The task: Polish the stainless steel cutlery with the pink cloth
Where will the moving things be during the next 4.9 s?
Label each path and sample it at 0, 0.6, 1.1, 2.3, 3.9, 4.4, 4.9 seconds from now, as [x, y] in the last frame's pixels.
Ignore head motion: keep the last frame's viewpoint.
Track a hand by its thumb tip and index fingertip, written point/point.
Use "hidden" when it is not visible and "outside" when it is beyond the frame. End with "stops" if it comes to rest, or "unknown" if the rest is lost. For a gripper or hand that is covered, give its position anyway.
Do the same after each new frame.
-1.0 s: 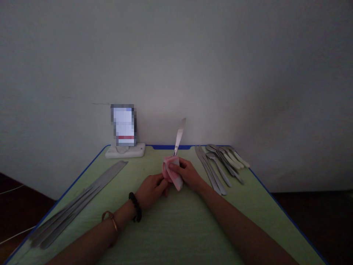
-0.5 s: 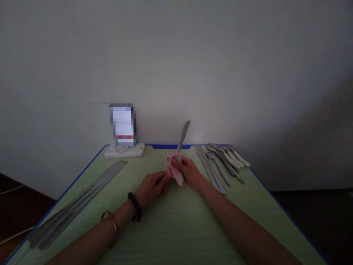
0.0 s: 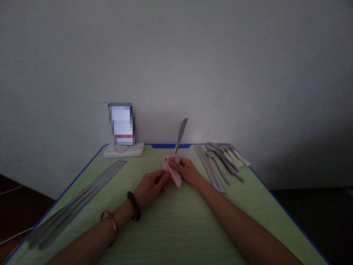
stainless steel table knife: [175, 151] [176, 151] [176, 153] [174, 162] [174, 167] [170, 161] [183, 164]
pink cloth: [172, 169] [173, 167] [173, 167] hidden hidden [173, 165] [197, 145]
left hand: [170, 172]/[166, 186] [171, 174]/[167, 187] [171, 175]/[167, 188] [170, 178]/[165, 191] [170, 184]/[158, 194] [168, 180]/[156, 191] [172, 191]/[155, 200]

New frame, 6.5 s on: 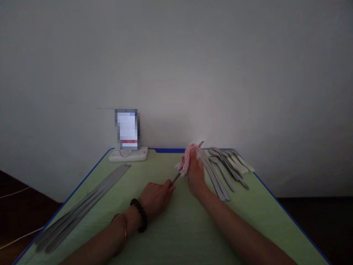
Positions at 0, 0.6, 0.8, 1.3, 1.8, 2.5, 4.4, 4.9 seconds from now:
stainless steel table knife: [183, 170] [185, 174] [183, 161] [182, 160] [182, 158] [183, 156] [176, 161] [187, 162]
pink cloth: [189, 158] [188, 160] [181, 166] [180, 167] [174, 173] [173, 174] [176, 171] [204, 145]
left hand: [172, 187]/[170, 189] [176, 199]/[172, 201] [171, 181]/[172, 187] [171, 182]/[169, 194] [171, 178]/[169, 191] [170, 176]/[170, 184] [171, 177]/[165, 192] [172, 181]/[172, 192]
right hand: [193, 148]/[185, 160] [193, 151]/[184, 161] [182, 156]/[175, 166] [180, 157]/[174, 167] [173, 164]/[171, 166] [171, 167]/[172, 167] [173, 162]/[176, 172] [207, 138]/[198, 143]

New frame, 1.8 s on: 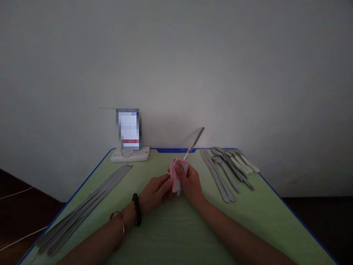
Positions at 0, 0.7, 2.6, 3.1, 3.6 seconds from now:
stainless steel table knife: [185, 158] [186, 156] [179, 161] [191, 162] [186, 163]
pink cloth: [178, 174] [176, 174] [179, 171] [208, 145] [198, 151]
right hand: [176, 164]/[174, 167] [174, 167]/[175, 167] [176, 163]/[179, 172] [211, 137]/[202, 142] [200, 143]/[194, 150]

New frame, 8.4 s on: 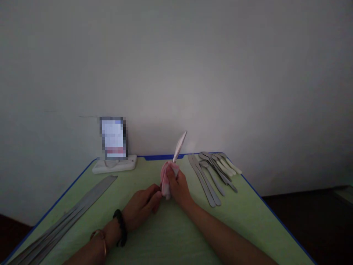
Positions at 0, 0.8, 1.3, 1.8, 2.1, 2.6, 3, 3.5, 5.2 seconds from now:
stainless steel table knife: [174, 161] [172, 163] [171, 167] [175, 173] [173, 167] [179, 173] [174, 168] [178, 170] [175, 179]
pink cloth: [168, 177] [167, 180] [168, 177] [185, 157] [170, 174] [195, 152] [178, 163] [194, 150] [180, 167]
left hand: [161, 190]/[160, 202] [163, 192]/[158, 203] [162, 191]/[156, 205] [161, 193]/[156, 207] [161, 193]/[156, 204] [161, 197]/[153, 208] [162, 196]/[155, 207] [162, 195]/[156, 206] [163, 204]/[162, 208]
right hand: [168, 166]/[164, 169] [165, 168]/[163, 172] [169, 165]/[167, 175] [191, 148]/[182, 160] [170, 164]/[171, 176] [200, 142]/[188, 149] [179, 154]/[174, 167] [198, 139]/[186, 148] [186, 156]/[177, 165]

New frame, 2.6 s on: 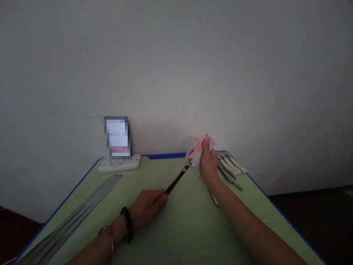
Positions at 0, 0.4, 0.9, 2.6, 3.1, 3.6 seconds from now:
stainless steel table knife: [184, 171] [179, 166] [183, 168] [180, 177] [177, 174] [179, 168]
pink cloth: [200, 149] [183, 161] [199, 147] [185, 165] [178, 169] [181, 166]
left hand: [167, 194]/[160, 206] [168, 194]/[161, 205] [168, 193]/[162, 204] [169, 202]/[168, 206] [168, 201]/[165, 205] [168, 192]/[167, 202]
right hand: [205, 139]/[193, 147] [185, 151]/[179, 165] [204, 137]/[190, 146] [191, 154]/[182, 164] [180, 156]/[174, 172] [184, 155]/[176, 168]

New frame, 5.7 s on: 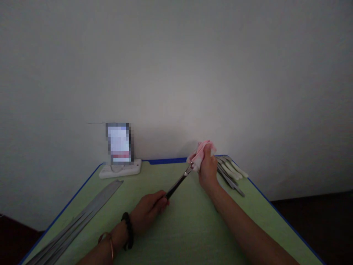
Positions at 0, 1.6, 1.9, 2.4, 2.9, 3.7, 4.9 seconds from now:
stainless steel table knife: [185, 174] [184, 179] [180, 170] [182, 177] [179, 165] [181, 167] [182, 175]
pink cloth: [201, 155] hidden [179, 169] [188, 162] [176, 172] [197, 152] [195, 154]
left hand: [167, 197]/[165, 208] [172, 203]/[164, 215] [169, 196]/[163, 210] [171, 203]/[162, 215] [168, 193]/[164, 206] [162, 187]/[164, 193] [170, 199]/[163, 213]

